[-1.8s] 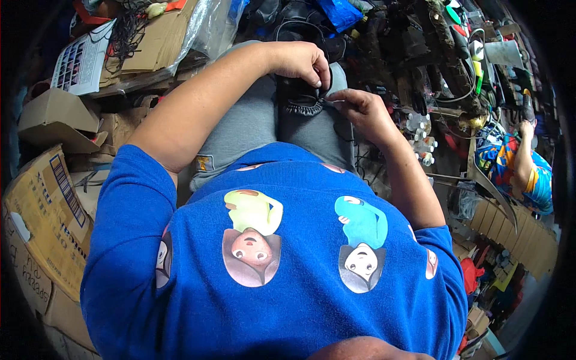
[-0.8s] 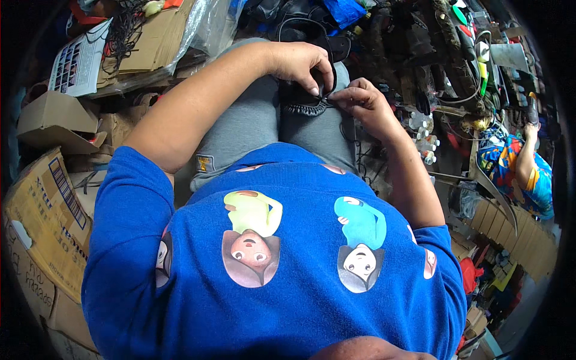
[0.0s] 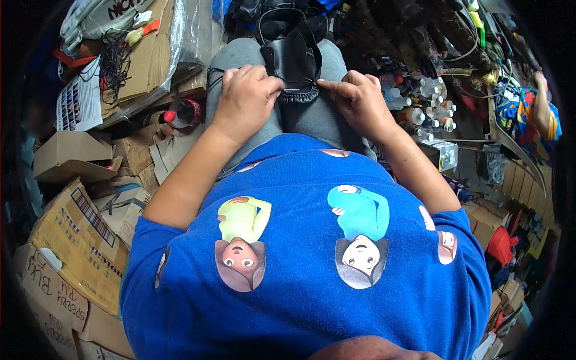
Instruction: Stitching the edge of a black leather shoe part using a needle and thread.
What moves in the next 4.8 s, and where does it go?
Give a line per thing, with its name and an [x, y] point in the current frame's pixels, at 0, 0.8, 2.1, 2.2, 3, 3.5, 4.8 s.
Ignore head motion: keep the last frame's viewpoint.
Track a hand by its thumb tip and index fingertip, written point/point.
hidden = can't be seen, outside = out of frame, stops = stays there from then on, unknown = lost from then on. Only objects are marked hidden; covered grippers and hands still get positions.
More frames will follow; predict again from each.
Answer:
black leather shoe part: [293, 61] [299, 58] [297, 57] [298, 55] [290, 48] [290, 62] [303, 82]
needle with black thread: [315, 83] [318, 81] [303, 83] [303, 81] [275, 71] [250, 63] hidden
needle with black thread: [290, 89] [302, 79] [330, 76] [334, 74] [355, 54] [370, 41] [321, 76]
left hand: [274, 90]/[282, 83] [287, 83]/[292, 78] [291, 84]/[288, 80] [293, 82]/[291, 77] [295, 81]/[297, 78] [237, 71]/[236, 69] [309, 77]/[306, 69]
right hand: [337, 94]/[323, 84] [334, 83]/[322, 79] [330, 79]/[333, 78] [332, 81]/[333, 78] [335, 77]/[334, 74] [379, 44]/[374, 46] [330, 76]/[328, 73]

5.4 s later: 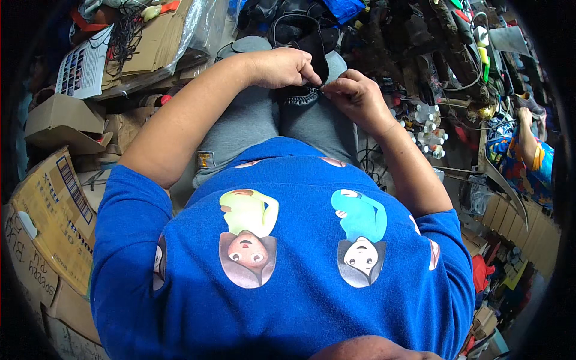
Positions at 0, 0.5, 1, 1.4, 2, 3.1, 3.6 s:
black leather shoe part: [311, 58] [299, 84] [296, 62] [296, 62] [296, 62] [305, 84] [297, 78]
needle with black thread: [320, 87] hidden hidden hidden hidden [325, 92] [332, 86]
left hand: [301, 85]/[317, 83] [303, 82]/[313, 75] [259, 95]/[265, 79] [237, 21]/[234, 52] [269, 25]/[255, 27] [322, 79]/[324, 67] [314, 75]/[323, 74]
right hand: [332, 99]/[325, 90] [334, 91]/[328, 89] [397, 86]/[385, 85] [369, 108]/[377, 112] [337, 71]/[338, 44] [329, 103]/[340, 106] [349, 102]/[341, 91]

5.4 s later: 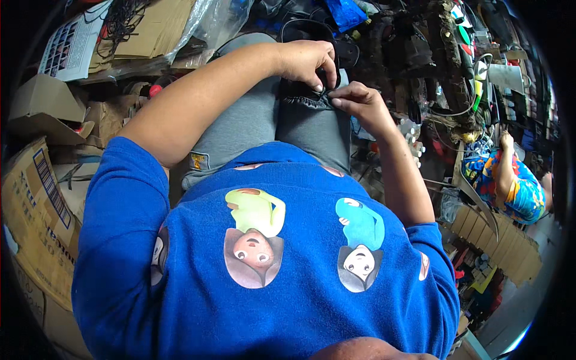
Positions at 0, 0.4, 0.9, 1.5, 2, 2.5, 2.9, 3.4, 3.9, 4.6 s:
black leather shoe part: [306, 90] [315, 71] [318, 72] [319, 73] [321, 73] [320, 69] [320, 70] [317, 70] [322, 64] [321, 62]
needle with black thread: hidden [312, 91] [312, 92] [314, 93] [315, 95] [316, 94] [314, 95] [322, 96] [322, 97] hidden
needle with black thread: [327, 94] [323, 96] [322, 97] [321, 96] [322, 96] [321, 95] [321, 96] [305, 91] [314, 96] hidden
left hand: [315, 93]/[329, 88] [277, 76]/[301, 73] [290, 87]/[304, 86] [295, 89]/[304, 89] [298, 90]/[308, 90] [302, 84]/[310, 86] [300, 89]/[307, 88] [293, 93]/[301, 84] [311, 99]/[308, 89] [305, 92]/[308, 88]
right hand: [334, 104]/[330, 97] [337, 113]/[328, 101] [342, 107]/[327, 96] [337, 106]/[325, 96] [337, 107]/[324, 97] [336, 105]/[324, 96] [336, 106]/[325, 96] [329, 107]/[325, 95] [323, 100]/[324, 95] [359, 97]/[362, 96]

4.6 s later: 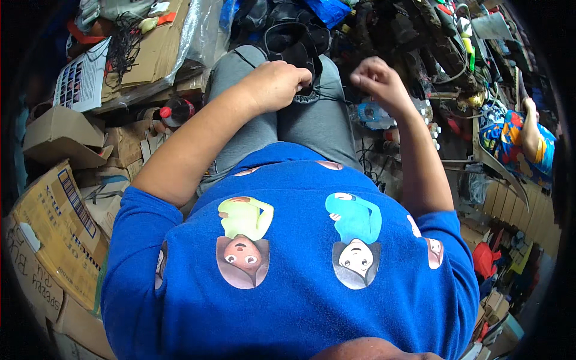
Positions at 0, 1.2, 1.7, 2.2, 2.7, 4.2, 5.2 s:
black leather shoe part: [301, 56] [288, 63] [302, 76] [303, 86] [297, 91] [293, 70] [302, 66]
needle with black thread: hidden [327, 100] [339, 83] [319, 87] hidden hidden hidden
left hand: [298, 88]/[301, 84] [263, 101]/[263, 98] [292, 79]/[304, 65] [307, 87]/[311, 81] [300, 88]/[312, 85] [196, 40]/[189, 69] [288, 114]/[288, 98]
right hand: [351, 83]/[355, 82] [340, 98]/[342, 98] [356, 90]/[352, 83] [326, 93]/[322, 85] [331, 91]/[322, 90] [368, 113]/[378, 119] [307, 85]/[313, 68]

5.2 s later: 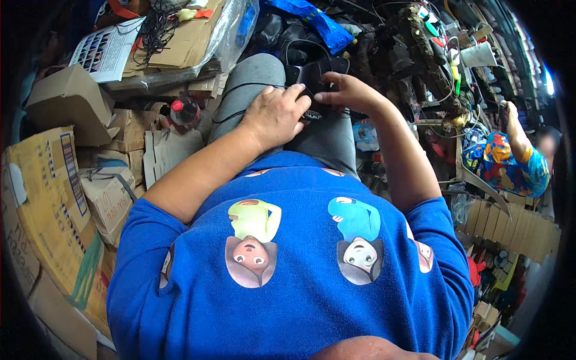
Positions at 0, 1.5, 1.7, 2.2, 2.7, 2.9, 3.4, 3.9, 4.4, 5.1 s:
black leather shoe part: [317, 79] [331, 110] [330, 110] [329, 110] [327, 112] [329, 112] [333, 96] stops
needle with black thread: hidden [355, 120] [350, 119] [344, 117] [342, 119] [341, 118] [339, 117] stops
needle with black thread: hidden hidden hidden hidden hidden hidden hidden hidden [319, 107] [331, 116]
left hand: [299, 120]/[302, 106] [341, 109]/[344, 107] [339, 109]/[344, 110] [338, 110]/[345, 111] [331, 114]/[343, 111] [332, 111]/[344, 107] outside outside [307, 109]/[314, 106] [315, 112]/[325, 111]
right hand: [317, 97]/[322, 84] [366, 132]/[362, 126] [361, 133]/[354, 122] [354, 129]/[348, 119] [347, 128]/[343, 119] [347, 126]/[345, 117] [353, 132]/[345, 120] [350, 136]/[343, 120] [349, 137]/[342, 122] [351, 128]/[341, 120]

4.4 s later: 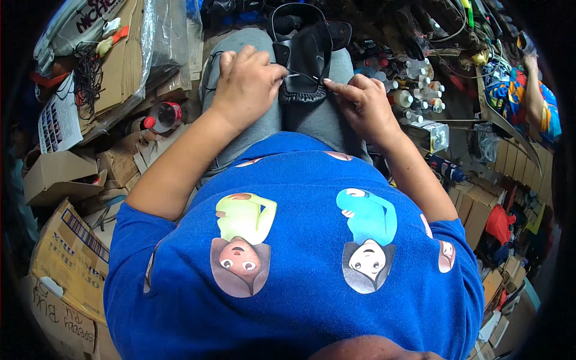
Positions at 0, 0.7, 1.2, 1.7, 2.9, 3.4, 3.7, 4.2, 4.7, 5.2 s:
black leather shoe part: [305, 59] [311, 57] [312, 58] [309, 52] [314, 60] [307, 54] [307, 55] [308, 53] [309, 54] [312, 48]
needle with black thread: [320, 81] [325, 81] [325, 81] [323, 80] [331, 87] [323, 81] [324, 81] [321, 78] stops
needle with black thread: [293, 74] [312, 80] [314, 80] [306, 80] [306, 80] [306, 80] [306, 80] [306, 80] [309, 82] [311, 77]
left hand: [279, 82]/[286, 75] [291, 80]/[303, 76] [294, 81]/[304, 77] [346, 309]/[442, 182] [368, 329]/[410, 320] [348, 307]/[372, 301] [351, 298]/[374, 283] [296, 96]/[293, 87] [291, 88]/[298, 80] [311, 85]/[305, 79]
right hand: [342, 99]/[328, 84] [344, 86]/[329, 80] [343, 88]/[329, 81] [342, 89]/[328, 80] [352, 97]/[336, 86] [343, 88]/[330, 79] [343, 90]/[331, 81] [343, 88]/[328, 79] [341, 91]/[327, 78] [329, 82]/[323, 74]

